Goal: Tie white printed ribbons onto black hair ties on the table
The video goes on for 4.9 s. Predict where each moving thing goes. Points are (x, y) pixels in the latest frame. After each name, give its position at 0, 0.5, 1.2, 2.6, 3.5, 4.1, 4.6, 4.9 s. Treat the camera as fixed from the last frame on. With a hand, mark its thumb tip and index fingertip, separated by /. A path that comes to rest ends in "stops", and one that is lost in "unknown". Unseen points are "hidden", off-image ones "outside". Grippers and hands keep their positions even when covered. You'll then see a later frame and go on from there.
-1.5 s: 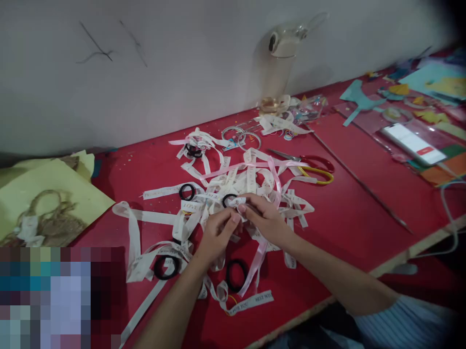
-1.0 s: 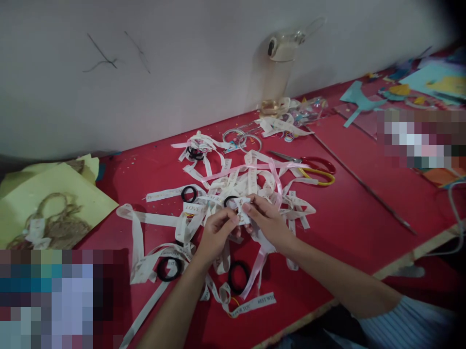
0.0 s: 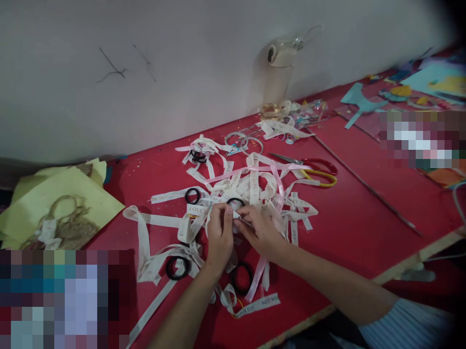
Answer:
left hand: (228, 210)/(232, 213) (224, 208)/(227, 214) (218, 208)/(220, 210) (222, 212)/(223, 212) (222, 211)/(225, 212) (226, 212)/(228, 212) (233, 215)/(235, 217) (226, 210)/(229, 213)
right hand: (237, 222)/(237, 218) (236, 216)/(238, 221) (234, 232)/(232, 228) (233, 231)/(234, 232) (233, 228)/(233, 227) (234, 235)/(236, 234) (241, 240)/(241, 237) (238, 231)/(240, 230)

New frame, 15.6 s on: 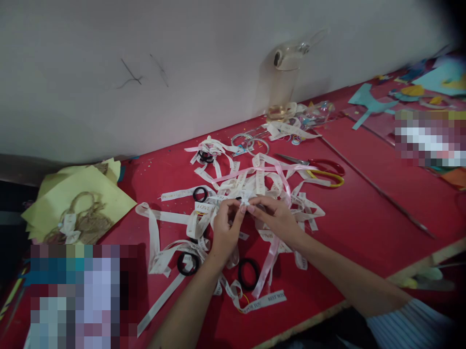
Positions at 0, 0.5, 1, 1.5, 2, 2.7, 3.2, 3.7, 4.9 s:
white printed ribbon: (245, 204) (247, 201) (247, 203) (244, 204) (245, 202) (257, 212) (254, 213) (254, 213) (252, 209)
left hand: (243, 209)/(241, 207) (246, 211)/(243, 207) (242, 209)/(243, 209) (236, 207)/(237, 212) (249, 212)/(248, 218) (258, 218)/(256, 224) (254, 213)/(251, 223) stops
right hand: (249, 208)/(246, 209) (254, 204)/(250, 207) (252, 205)/(251, 210) (253, 206)/(252, 212) (252, 203)/(250, 197) (260, 197)/(256, 204) (254, 203)/(253, 208) (254, 201)/(253, 208) (252, 200)/(252, 208)

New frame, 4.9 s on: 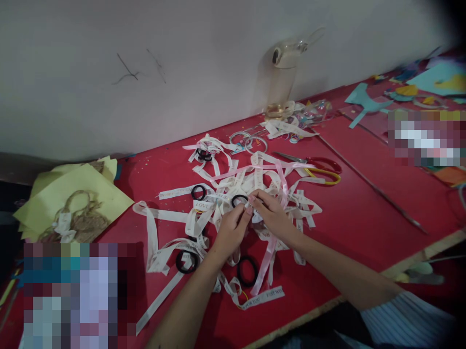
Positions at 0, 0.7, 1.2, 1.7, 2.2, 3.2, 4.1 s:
right hand: (251, 197)/(251, 206) (251, 198)/(251, 206) (252, 198)/(251, 207) (251, 199)/(251, 207) (251, 200)/(251, 208) (251, 202)/(252, 208) (250, 207)/(250, 209)

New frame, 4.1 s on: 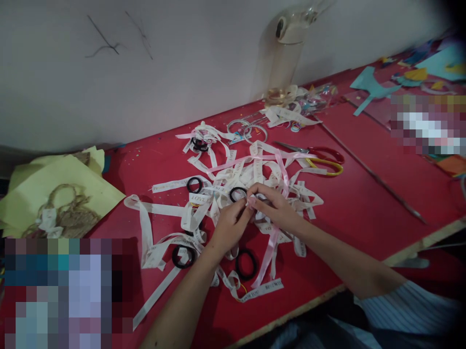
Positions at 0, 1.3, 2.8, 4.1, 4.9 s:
white printed ribbon: (250, 201) (249, 201) (249, 201) (269, 209) (247, 196)
left hand: (253, 206)/(251, 218) (252, 204)/(251, 217) (252, 205)/(252, 217) (246, 204)/(249, 202) (247, 204)/(244, 197)
right hand: (249, 200)/(249, 202) (249, 198)/(249, 201) (250, 198)/(250, 201) (261, 194)/(265, 203) (253, 196)/(239, 189)

